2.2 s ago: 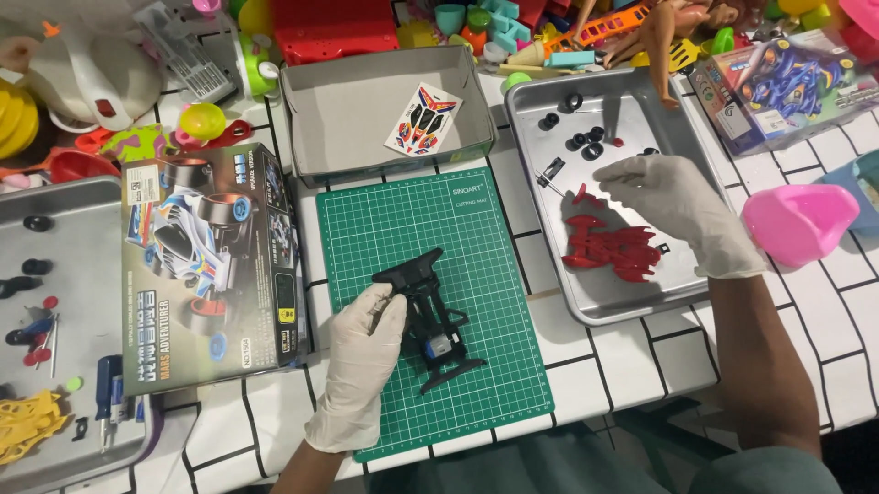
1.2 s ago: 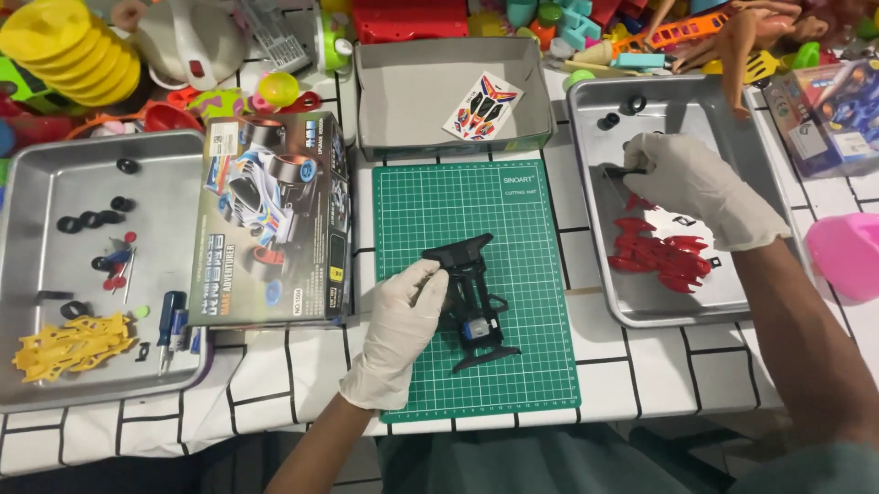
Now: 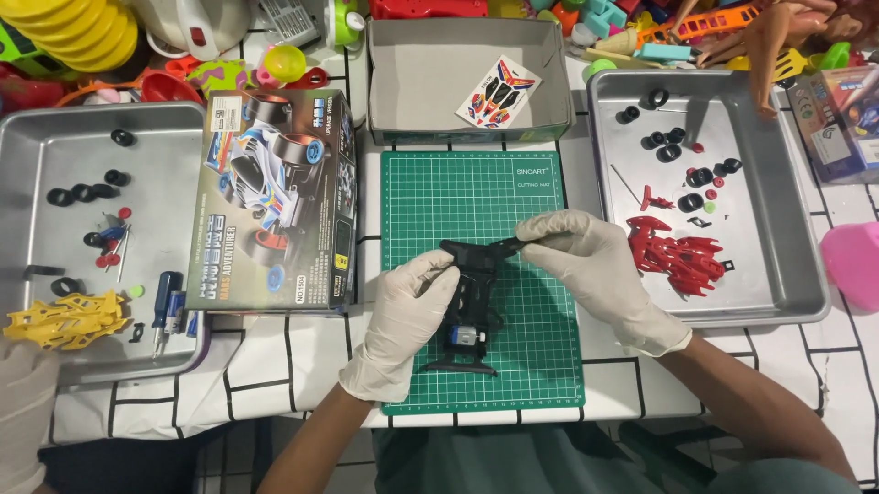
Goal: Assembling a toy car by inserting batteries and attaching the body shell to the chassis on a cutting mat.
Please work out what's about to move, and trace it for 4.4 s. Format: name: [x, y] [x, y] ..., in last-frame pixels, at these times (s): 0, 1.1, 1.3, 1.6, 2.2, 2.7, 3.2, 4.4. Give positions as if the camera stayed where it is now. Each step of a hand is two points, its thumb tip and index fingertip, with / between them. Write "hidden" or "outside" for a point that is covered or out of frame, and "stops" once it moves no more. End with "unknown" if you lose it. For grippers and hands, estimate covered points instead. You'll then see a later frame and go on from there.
black toy car chassis: [467, 307] [471, 308] [469, 308] [470, 305] [470, 308] [470, 309] [477, 306] [502, 321]
small black plastic clip: [511, 246] [530, 227] [522, 234] [478, 265] [467, 272] hidden hidden hidden
left hand: [461, 276]/[460, 259] [459, 274]/[460, 260] [457, 274]/[457, 260] [457, 276]/[458, 259] [449, 282]/[457, 263] [452, 277]/[454, 264] [455, 281]/[457, 266] [477, 309]/[474, 306]
right hand: [525, 252]/[521, 229] [532, 236]/[538, 233] [525, 245]/[532, 238] [495, 277]/[487, 266] [484, 279]/[481, 273] [517, 266]/[501, 263] [489, 279]/[487, 270] [515, 306]/[517, 308]

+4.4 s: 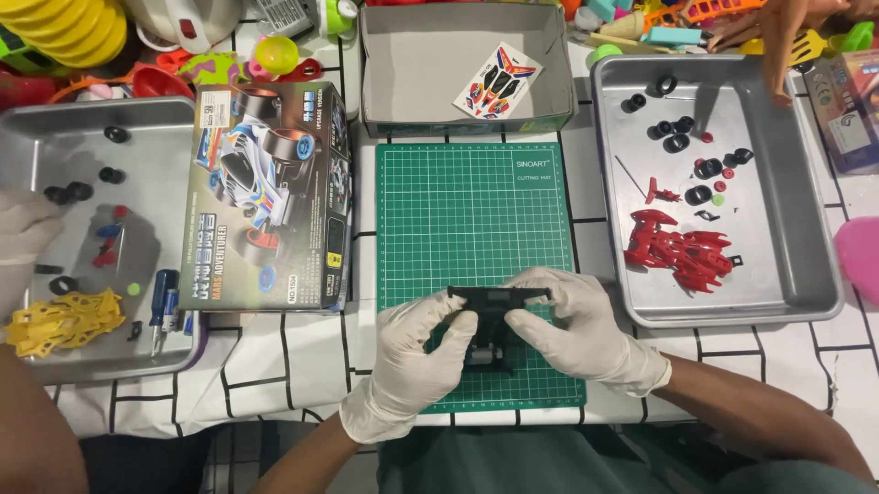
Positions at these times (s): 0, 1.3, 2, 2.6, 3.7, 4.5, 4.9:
red car body shell: [679, 251] [679, 251] [711, 260] [569, 267] [532, 334] [535, 332] [685, 248]
small red spoiler: [661, 192] [731, 180] [799, 177] [719, 208] [550, 329] [596, 320] [738, 235]
left hand: [469, 311]/[466, 308] [552, 291]/[532, 254] [686, 280]/[704, 226] [577, 287]/[581, 268] [549, 348]/[513, 350] [537, 367]/[512, 266] [472, 319]/[470, 249]
right hand: [507, 308]/[510, 309] [725, 202]/[731, 193] [775, 178]/[800, 162] [707, 212]/[739, 189] [561, 343]/[568, 329] [610, 337]/[617, 296] [742, 240]/[742, 242]

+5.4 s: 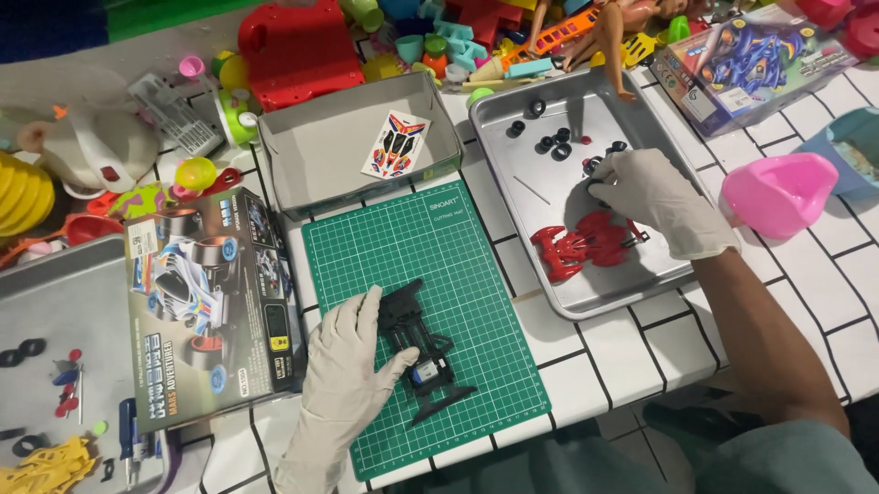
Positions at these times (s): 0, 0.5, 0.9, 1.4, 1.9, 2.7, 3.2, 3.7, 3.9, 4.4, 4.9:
black rubber tire: [597, 187] [597, 187] [597, 187] [596, 175] [446, 255] [456, 293] [452, 292] [460, 290] [449, 292] [451, 297] [476, 307]
black wheel hub: [617, 148] [617, 146] [578, 170] [517, 207] [437, 256] [448, 292] [451, 290] [454, 288] hidden hidden hidden
left hand: [416, 349]/[374, 289] [409, 346]/[368, 286] [412, 357]/[381, 288] [455, 335]/[434, 275] [460, 263]/[460, 234] [462, 300]/[447, 273] [458, 306]/[440, 280] [462, 304]/[445, 278] [460, 299]/[445, 293] [454, 314]/[432, 245] [440, 329]/[422, 239]
right hand: [599, 189]/[595, 180] [628, 152]/[609, 141] [596, 187]/[588, 168] [593, 186]/[581, 172] [454, 267]/[443, 235] [463, 303]/[455, 278] [458, 298]/[453, 276] [456, 302]/[457, 269] [452, 301]/[444, 269] [451, 307]/[440, 283] [464, 304]/[445, 283]

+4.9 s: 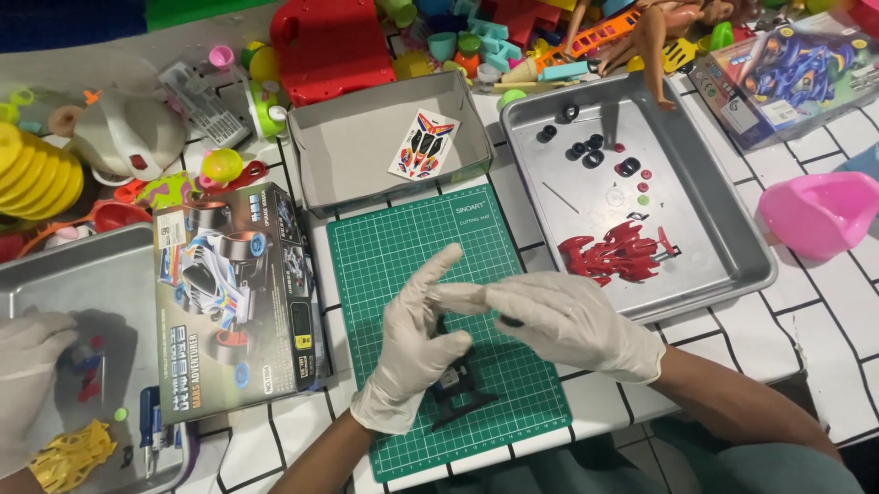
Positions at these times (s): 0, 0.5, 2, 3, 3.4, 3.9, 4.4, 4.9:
black rubber tire: [510, 318] [651, 159] [582, 138] [467, 298] [469, 303] [555, 238] [654, 163] hidden
black wheel hub: [595, 141] [595, 141] [580, 136] [464, 298] [467, 303] hidden hidden hidden
left hand: [477, 342]/[457, 246] [406, 314]/[422, 240] [445, 295]/[442, 261] [467, 302]/[456, 285] [464, 304]/[464, 281] [487, 327]/[466, 269] [418, 293]/[425, 248] [411, 290]/[420, 253]
right hand: [497, 315]/[480, 293] [639, 171]/[632, 148] [574, 161]/[565, 133] [476, 297]/[473, 277] [475, 308]/[472, 285] [468, 308]/[460, 291] [617, 171]/[628, 150] [575, 206]/[578, 203]

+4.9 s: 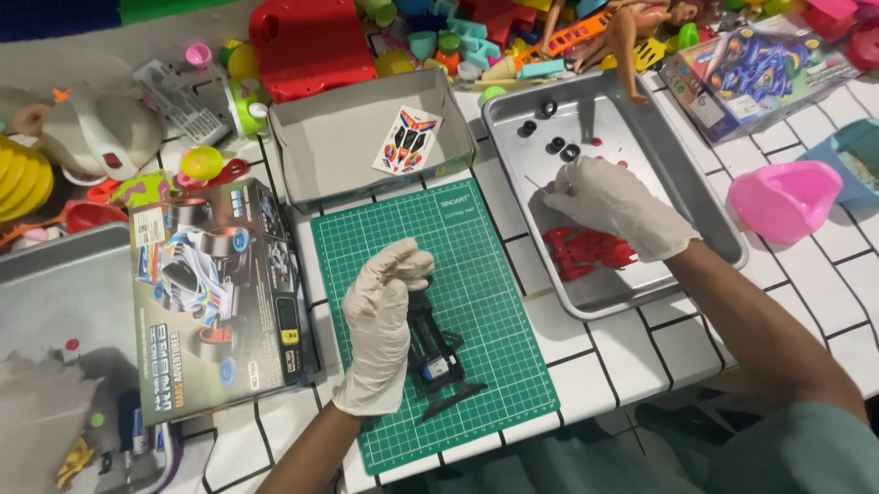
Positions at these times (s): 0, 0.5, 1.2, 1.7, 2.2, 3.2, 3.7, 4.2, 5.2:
black toy car chassis: [433, 349] [433, 349] [433, 349] [433, 349] [433, 349] [418, 318] [414, 305] stops
black rubber tire: hidden hidden [471, 264] [455, 264] [451, 271] [527, 238] hidden hidden hidden
black wheel hub: hidden hidden [458, 264] [445, 266] [439, 273] [521, 241] hidden hidden hidden
thin metal axle: [538, 187] [499, 240] [441, 280] [445, 282] [446, 285] [508, 242] [457, 324] [462, 310] [450, 303]
left hand: [402, 276]/[409, 242] [440, 278]/[432, 260] [428, 288]/[440, 285] [433, 297]/[442, 287] [437, 303]/[445, 291] [436, 351]/[384, 292] [444, 324]/[407, 278] [441, 319]/[405, 275] [442, 326]/[405, 278]
right hand: [559, 197]/[561, 195] [508, 240]/[499, 230] [456, 279]/[454, 247] [445, 274]/[444, 255] [440, 286]/[439, 271] [514, 253]/[526, 224] [491, 363]/[479, 348] [489, 357]/[477, 339] [467, 336]/[451, 322]

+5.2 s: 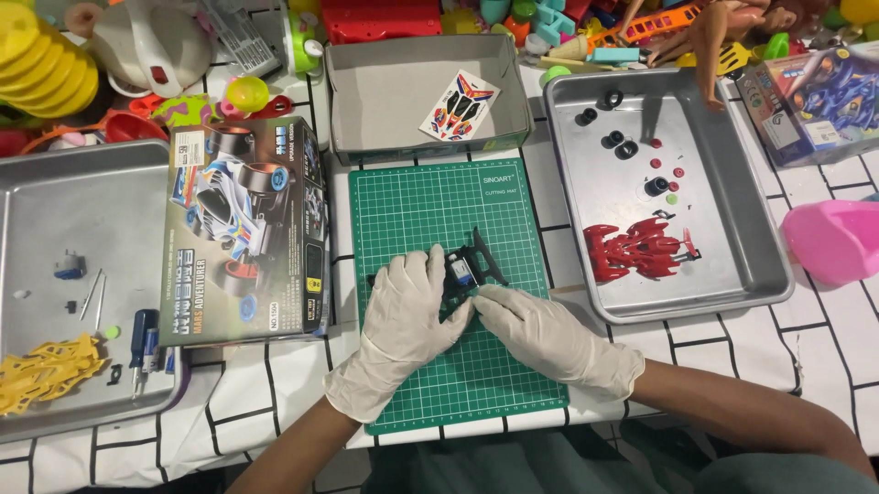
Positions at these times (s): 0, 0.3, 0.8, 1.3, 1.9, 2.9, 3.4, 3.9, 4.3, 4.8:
black toy car chassis: [448, 273] [453, 273] [453, 273] [434, 273] [425, 277] [440, 276] [449, 274] stops
small green gear: [672, 199] [672, 199] [673, 197] [579, 222] [454, 254] hidden hidden hidden hidden hidden
left hand: [464, 302]/[437, 247] [471, 305]/[437, 248] [467, 311]/[440, 251] [485, 311]/[462, 298] [475, 318]/[458, 311] [440, 266]/[459, 241] [451, 269]/[462, 249] [453, 265]/[464, 253] [453, 260]/[465, 252] [449, 256]/[456, 255]
right hand: [489, 316]/[476, 299] [517, 315]/[509, 280] [687, 198]/[683, 210] [612, 217]/[603, 208] [460, 251]/[459, 250] [488, 328]/[483, 301] [483, 316]/[479, 300] [484, 311]/[478, 298] stops

